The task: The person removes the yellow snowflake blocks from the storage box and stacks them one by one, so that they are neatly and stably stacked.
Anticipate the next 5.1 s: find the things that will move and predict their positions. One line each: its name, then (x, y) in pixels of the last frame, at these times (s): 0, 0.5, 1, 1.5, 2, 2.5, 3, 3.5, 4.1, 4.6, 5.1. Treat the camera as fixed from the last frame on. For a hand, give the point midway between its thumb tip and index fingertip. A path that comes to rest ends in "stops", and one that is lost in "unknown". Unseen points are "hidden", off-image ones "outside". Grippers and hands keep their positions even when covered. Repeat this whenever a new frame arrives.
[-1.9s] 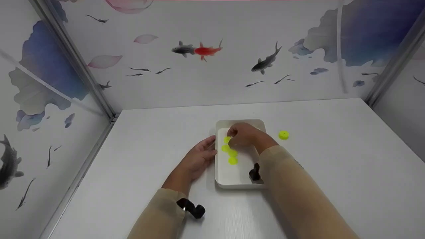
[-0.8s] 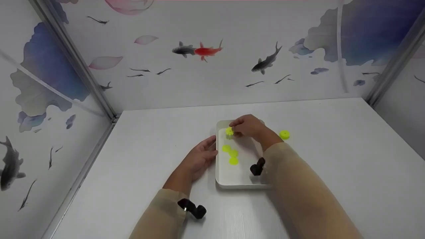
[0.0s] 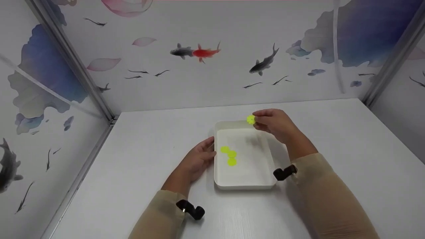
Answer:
yellow snowflake block: (251, 119) (270, 119) (280, 122) (284, 129) (283, 132) stops
right hand: (256, 118) (274, 117) (285, 121) (290, 128) (289, 130) (289, 132) (289, 133) (290, 133) (287, 127) (277, 124) (258, 124)

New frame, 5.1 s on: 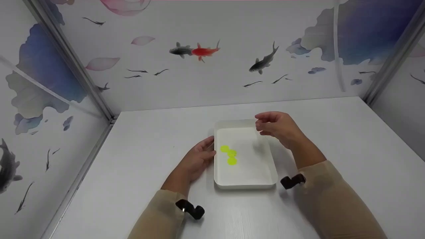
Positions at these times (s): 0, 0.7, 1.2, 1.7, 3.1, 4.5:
yellow snowflake block: (224, 149) (224, 149) (224, 149) (224, 149) (224, 145) (229, 116)
right hand: (258, 122) (228, 126) (226, 130) (225, 142) (227, 147) (235, 114)

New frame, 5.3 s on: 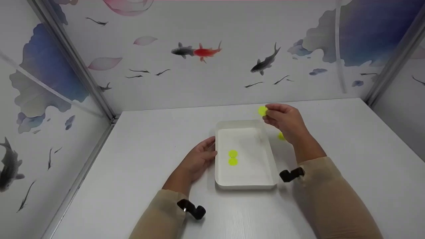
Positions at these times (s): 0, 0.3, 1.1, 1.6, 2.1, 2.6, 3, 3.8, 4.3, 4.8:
yellow snowflake block: (262, 111) (279, 111) (287, 124) (286, 128) (284, 132) stops
right hand: (268, 110) (283, 111) (292, 123) (291, 127) (290, 130) (291, 132) (291, 131) (278, 123) (262, 124) (241, 124)

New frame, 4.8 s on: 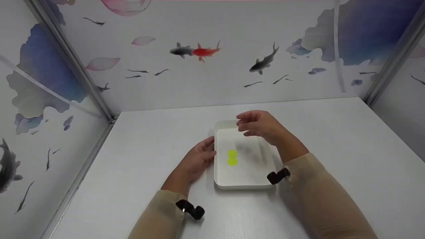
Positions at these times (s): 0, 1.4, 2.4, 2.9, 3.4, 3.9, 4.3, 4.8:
yellow snowflake block: (232, 153) (232, 153) (231, 152) (229, 148) (227, 145) (231, 132) (245, 127) (266, 125)
right hand: (240, 124) (234, 150) (234, 151) (233, 149) (231, 142) (233, 129) (249, 125) (269, 122)

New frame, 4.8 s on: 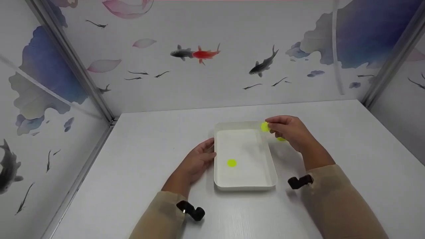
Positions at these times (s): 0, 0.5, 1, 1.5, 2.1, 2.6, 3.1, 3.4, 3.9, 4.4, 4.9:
yellow snowflake block: (266, 127) (280, 125) (284, 129) (284, 131) (283, 134) stops
right hand: (269, 124) (284, 123) (289, 127) (290, 130) (289, 132) (290, 132) (290, 132) (290, 132) (290, 130) (279, 123) (258, 127)

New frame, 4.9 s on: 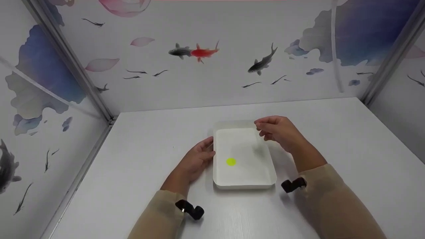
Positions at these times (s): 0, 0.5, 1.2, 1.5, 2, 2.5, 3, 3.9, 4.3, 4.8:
yellow snowflake block: (231, 161) (231, 161) (231, 161) (231, 161) (231, 161) (231, 161) (227, 154) (236, 126) (257, 121) (278, 121)
right hand: (257, 125) (235, 131) (229, 146) (231, 152) (234, 159) (234, 159) (232, 154) (239, 126) (260, 119) (282, 119)

